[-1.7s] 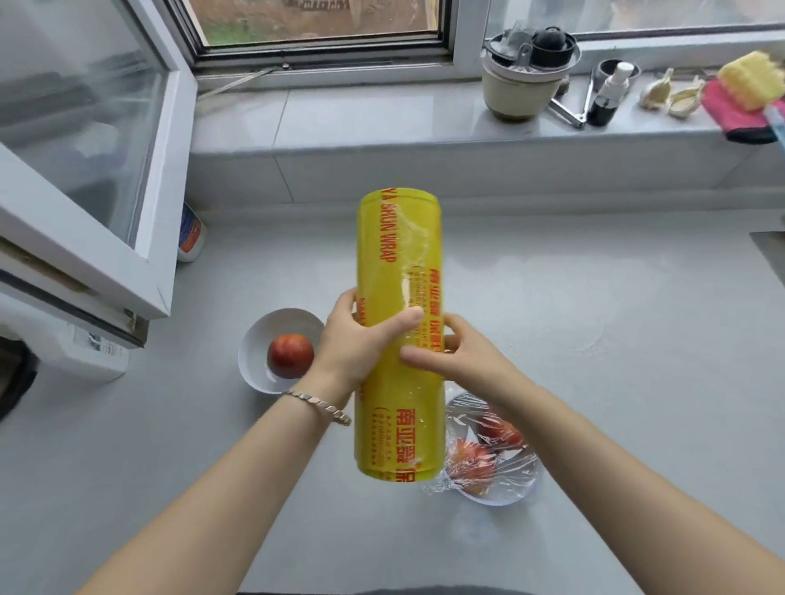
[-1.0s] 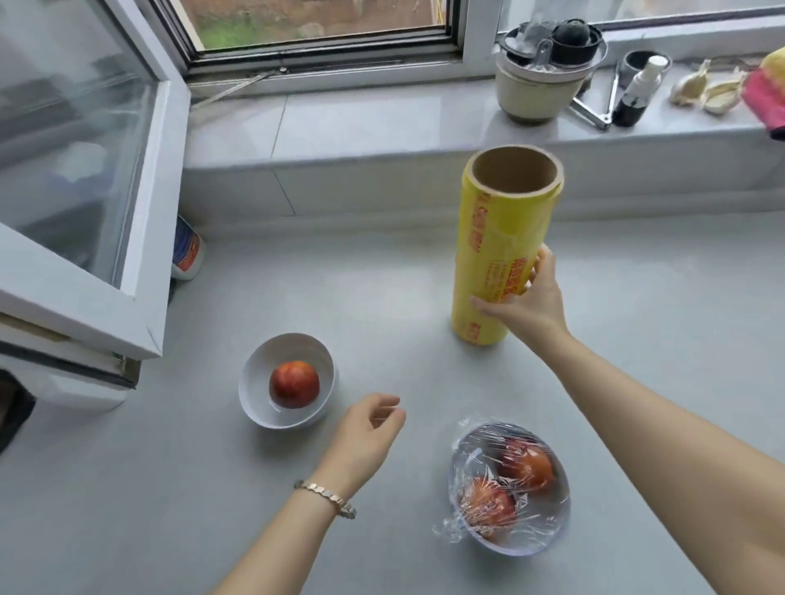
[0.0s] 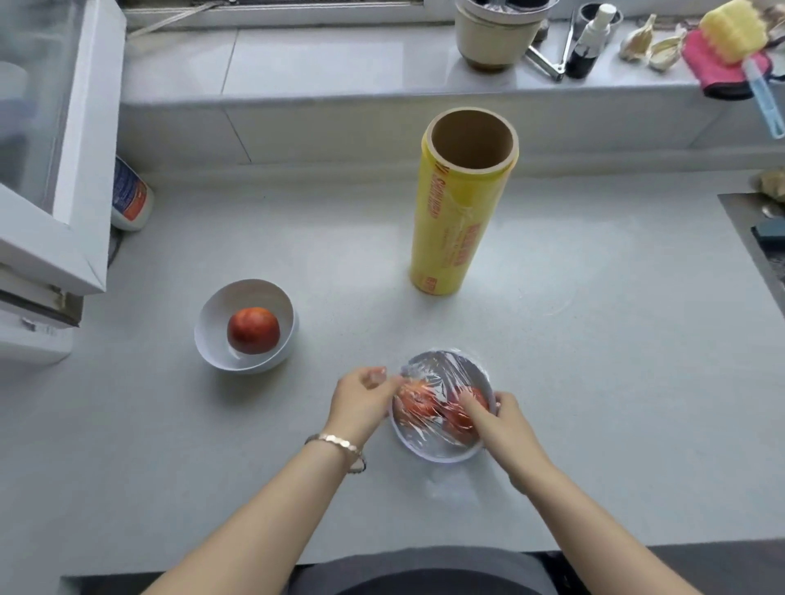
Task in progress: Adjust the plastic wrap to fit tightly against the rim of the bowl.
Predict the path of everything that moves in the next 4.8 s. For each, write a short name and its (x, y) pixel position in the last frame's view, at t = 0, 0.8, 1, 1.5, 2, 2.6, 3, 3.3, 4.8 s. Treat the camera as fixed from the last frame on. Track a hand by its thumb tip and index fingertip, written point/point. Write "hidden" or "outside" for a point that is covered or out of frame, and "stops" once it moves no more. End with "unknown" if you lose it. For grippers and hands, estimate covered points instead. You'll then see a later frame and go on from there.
white bowl with two apples: (443, 409) (409, 406) (402, 390) (402, 390) (402, 390) (402, 390) (394, 360) (394, 358) (405, 402)
clear plastic wrap sheet: (442, 397) (405, 397) (408, 397) (403, 375) (404, 378) (406, 377) (398, 361) (398, 365) (416, 396)
left hand: (406, 378)/(389, 372) (386, 347)/(391, 354) (383, 346)/(386, 357) (351, 338)/(357, 351) (375, 352)/(374, 363) (359, 337)/(354, 344) (345, 315)/(350, 329) (332, 314)/(347, 329) (437, 450)/(393, 341)
right hand: (458, 392)/(472, 394) (421, 352)/(422, 359) (435, 344)/(430, 351) (446, 308)/(439, 326) (417, 331)/(429, 341) (424, 318)/(434, 334) (410, 301)/(418, 311) (406, 295)/(416, 308) (440, 346)/(440, 358)

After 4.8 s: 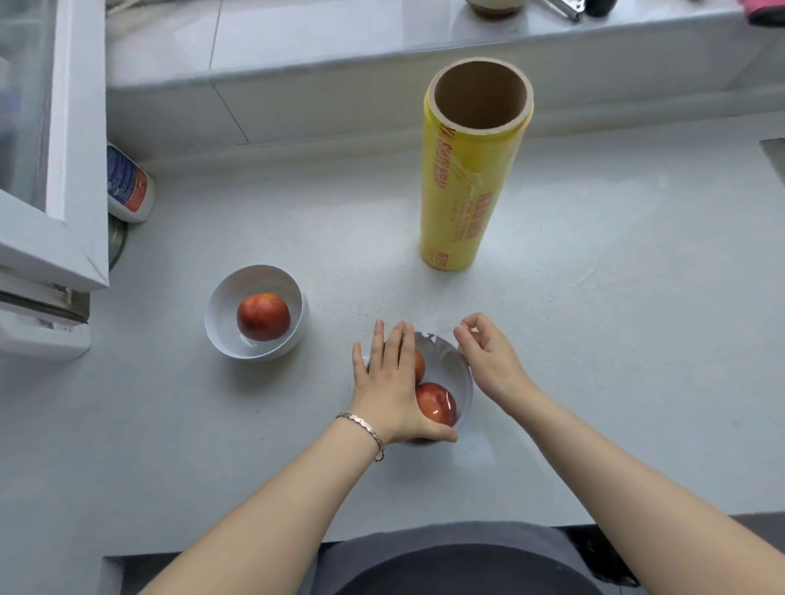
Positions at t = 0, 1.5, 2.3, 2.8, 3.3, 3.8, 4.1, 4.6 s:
white bowl with two apples: (418, 388) (416, 376) (402, 374) (400, 384) (407, 374) (408, 375) (405, 386) (408, 388)
clear plastic wrap sheet: (432, 377) (421, 370) (405, 369) (408, 378) (416, 374) (413, 375) (407, 380) (416, 379)
left hand: (455, 430)/(405, 321) (441, 430)/(424, 321) (445, 390)/(358, 326) (417, 446)/(408, 324) (426, 433)/(418, 322) (452, 421)/(397, 321) (429, 426)/(393, 317) (429, 436)/(410, 324)
right hand: (454, 325)/(455, 337) (465, 325)/(460, 338) (439, 352)/(425, 373) (450, 346)/(444, 356) (468, 337)/(466, 344) (454, 332)/(440, 364) (445, 370)/(450, 387) (470, 339)/(463, 351)

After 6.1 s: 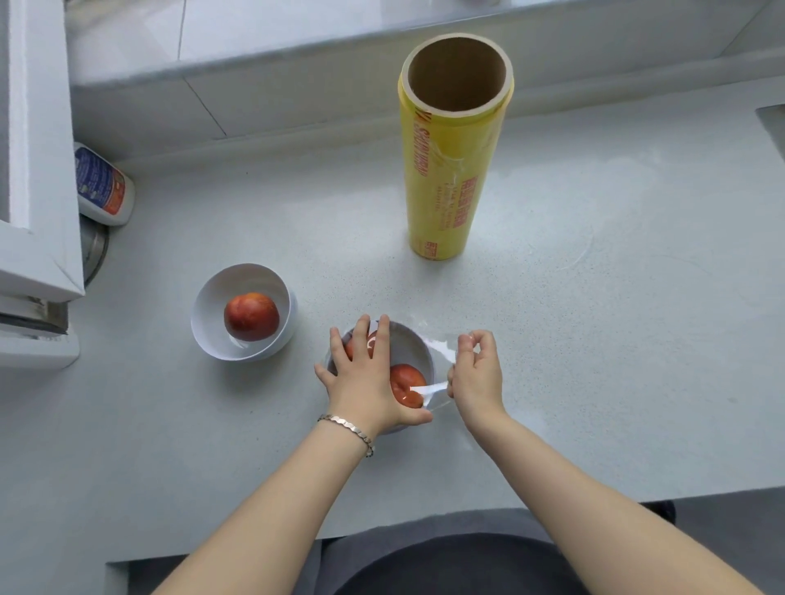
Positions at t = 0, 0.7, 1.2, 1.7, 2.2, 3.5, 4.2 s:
white bowl with two apples: (381, 375) (389, 383) (423, 428) (408, 472) (397, 474) (407, 450) (421, 457)
clear plastic wrap sheet: (402, 372) (394, 379) (428, 415) (418, 457) (413, 454) (411, 448) (425, 449)
left hand: (434, 412)/(382, 312) (349, 333)/(352, 361) (382, 356)/(402, 369) (395, 424)/(391, 399) (392, 437)/(392, 411) (365, 406)/(385, 369) (417, 420)/(414, 381)
right hand: (462, 332)/(458, 346) (428, 363)/(420, 356) (459, 390)/(459, 366) (433, 386)/(425, 402) (444, 349)/(447, 364) (438, 471)/(408, 388) (431, 436)/(429, 381)

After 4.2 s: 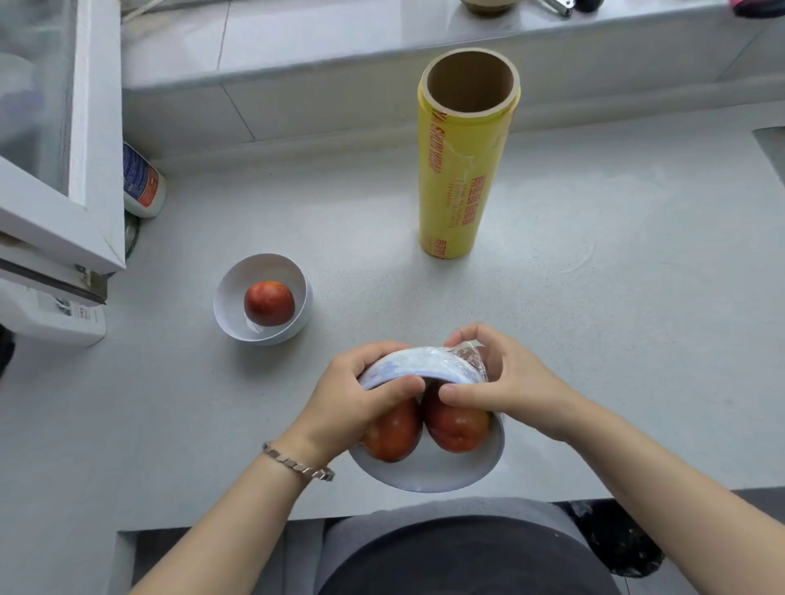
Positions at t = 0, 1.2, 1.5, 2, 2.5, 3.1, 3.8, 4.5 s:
white bowl with two apples: (427, 420) (429, 433) (422, 427) (425, 431) (414, 402) (433, 423) (426, 422) (439, 443)
clear plastic wrap sheet: (430, 412) (434, 430) (426, 424) (428, 427) (417, 400) (435, 419) (432, 408) (442, 439)
left hand: (425, 382)/(423, 353) (428, 424)/(426, 366) (419, 416)/(407, 365) (423, 418)/(408, 360) (382, 358)/(381, 341) (428, 369)/(428, 356) (434, 406)/(419, 366) (440, 421)/(428, 372)
right hand: (437, 399)/(436, 355) (440, 368)/(453, 375) (435, 443)/(415, 379) (434, 379)/(417, 342) (450, 423)/(426, 364) (449, 394)/(434, 360) (440, 320)/(441, 333) (428, 376)/(452, 386)

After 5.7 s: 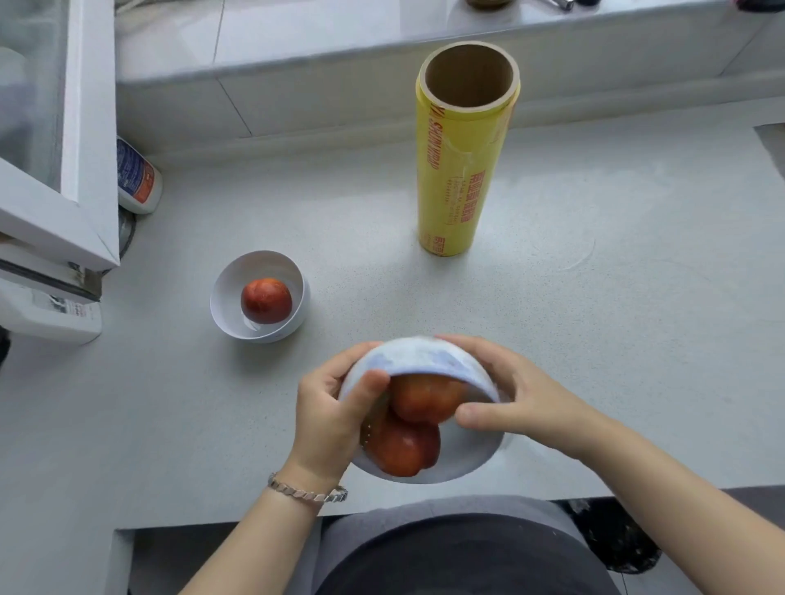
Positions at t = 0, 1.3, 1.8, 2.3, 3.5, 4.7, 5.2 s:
white bowl with two apples: (421, 410) (415, 437) (419, 439) (425, 423) (418, 406) (427, 430) (418, 439)
clear plastic wrap sheet: (424, 409) (428, 430) (429, 434) (431, 417) (424, 403) (433, 422) (427, 430)
left hand: (392, 365)/(395, 350) (411, 397)/(401, 371) (417, 396)/(414, 376) (418, 387)/(413, 359) (403, 352)/(400, 339) (422, 390)/(418, 367) (419, 402)/(416, 374)
right hand: (449, 421)/(421, 347) (468, 390)/(462, 403) (436, 379)/(474, 400) (434, 343)/(442, 361) (471, 325)/(415, 323) (422, 366)/(440, 377) (447, 363)/(445, 380)

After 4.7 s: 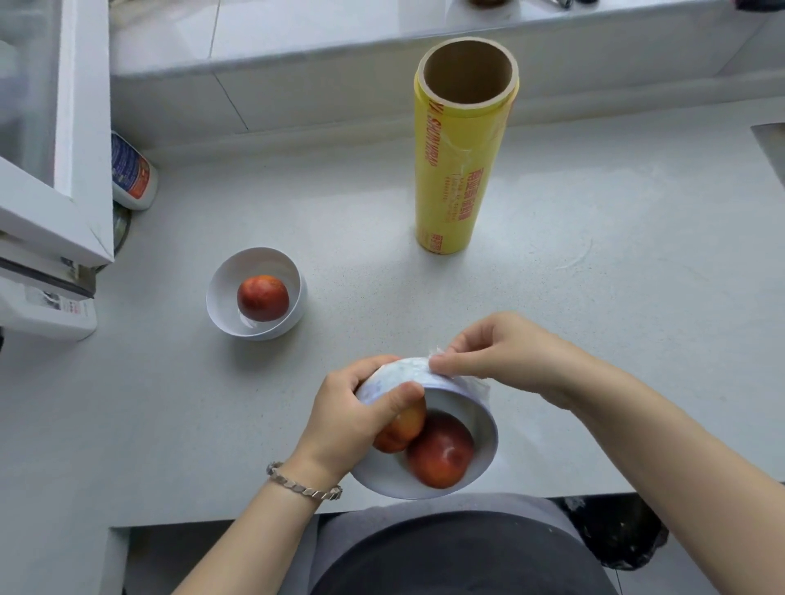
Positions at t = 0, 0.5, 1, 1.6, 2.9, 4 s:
white bowl with two apples: (424, 428) (415, 437) (424, 442) (424, 442) (427, 432) (437, 409)
clear plastic wrap sheet: (430, 420) (424, 428) (438, 423) (428, 437) (430, 431) (438, 405)
left hand: (419, 388)/(415, 365) (416, 400)/(413, 372) (421, 403)/(426, 374) (428, 419)/(432, 371) (438, 399)/(393, 313) (392, 341)/(414, 348)
right hand: (419, 364)/(438, 375) (444, 361)/(443, 378) (463, 338)/(443, 350) (427, 376)/(444, 387) (422, 356)/(384, 364) (461, 370)/(446, 353)

